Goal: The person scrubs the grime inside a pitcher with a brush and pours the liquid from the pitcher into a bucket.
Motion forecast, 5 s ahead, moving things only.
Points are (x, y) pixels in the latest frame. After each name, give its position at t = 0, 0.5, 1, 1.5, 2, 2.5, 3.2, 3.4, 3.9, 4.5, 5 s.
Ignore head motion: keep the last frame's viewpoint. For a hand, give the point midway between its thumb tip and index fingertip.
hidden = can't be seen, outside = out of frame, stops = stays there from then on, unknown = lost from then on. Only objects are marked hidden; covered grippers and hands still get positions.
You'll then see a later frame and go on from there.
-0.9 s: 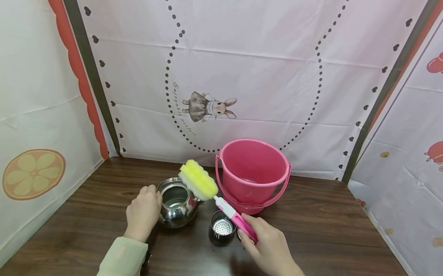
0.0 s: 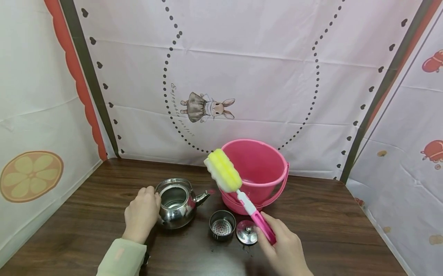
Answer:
yellow sponge brush with pink handle: (239, 193) (250, 192) (264, 193) (280, 196) (291, 197) (300, 200) (310, 203) (308, 205) (305, 210) (298, 218) (292, 223)
right hand: (250, 221) (259, 221) (270, 222) (284, 224) (292, 226) (301, 230) (306, 231) (305, 232) (303, 236) (297, 241) (294, 245)

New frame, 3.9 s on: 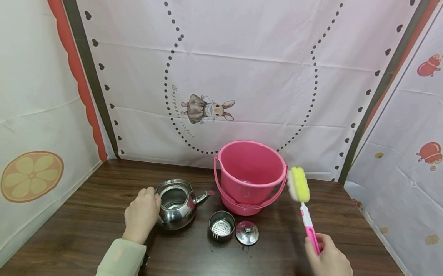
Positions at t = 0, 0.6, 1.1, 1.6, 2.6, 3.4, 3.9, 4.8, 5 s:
yellow sponge brush with pink handle: (304, 209) (297, 217) (291, 222) (289, 224) stops
right hand: (302, 236) (296, 242) (293, 245) (292, 253) (282, 245) (268, 232) (260, 231) (241, 224) (235, 224)

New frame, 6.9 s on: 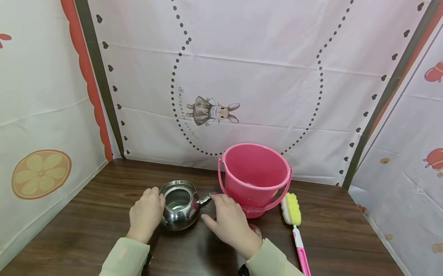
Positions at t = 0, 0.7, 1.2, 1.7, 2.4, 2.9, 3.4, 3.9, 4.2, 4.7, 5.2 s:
stainless steel pitcher: (180, 205) (179, 205) (179, 206) (179, 205) (177, 200) (178, 188) (182, 175) (202, 158) (217, 149) (234, 144) (248, 142)
left hand: (152, 195) (152, 195) (152, 195) (152, 195) (149, 191) (148, 178) (152, 165) (172, 147) (188, 138) (207, 133) (222, 132)
right hand: (199, 204) (188, 196) (186, 194) (187, 193) (187, 188) (189, 177) (195, 165) (217, 152) (229, 146) (243, 141) (257, 140)

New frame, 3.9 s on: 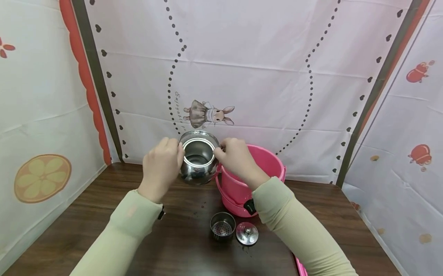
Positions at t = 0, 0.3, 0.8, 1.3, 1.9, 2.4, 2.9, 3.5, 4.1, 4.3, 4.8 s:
stainless steel pitcher: (199, 158) (212, 150) (229, 144) (242, 142) (250, 140) (250, 144) stops
left hand: (170, 148) (185, 140) (203, 134) (217, 133) (226, 137) (225, 146) (225, 153) (228, 156) stops
right hand: (213, 153) (224, 147) (238, 142) (250, 140) (259, 143) (258, 150) (256, 155) (257, 159) (260, 155) (257, 156) (258, 152)

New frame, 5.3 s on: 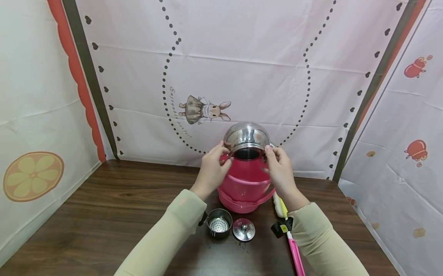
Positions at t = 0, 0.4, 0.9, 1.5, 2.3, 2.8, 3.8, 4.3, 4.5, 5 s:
left hand: (222, 155) (223, 153) (219, 150) (219, 147) (220, 144) (221, 143) (219, 145) (224, 148) stops

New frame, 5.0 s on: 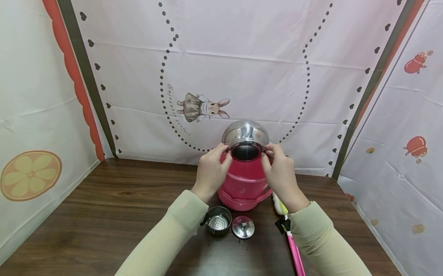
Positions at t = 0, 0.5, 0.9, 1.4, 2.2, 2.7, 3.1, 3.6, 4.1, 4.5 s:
stainless steel pitcher: (246, 140) (245, 145) (245, 152) (243, 146) (226, 144) (209, 145) (195, 148) (183, 159) (178, 176) (177, 189)
left hand: (221, 149) (219, 148) (218, 144) (215, 133) (199, 121) (181, 120) (166, 122) (154, 136) (150, 155) (150, 168)
right hand: (255, 151) (255, 147) (255, 144) (254, 132) (238, 124) (221, 122) (206, 126) (195, 138) (188, 155) (185, 168)

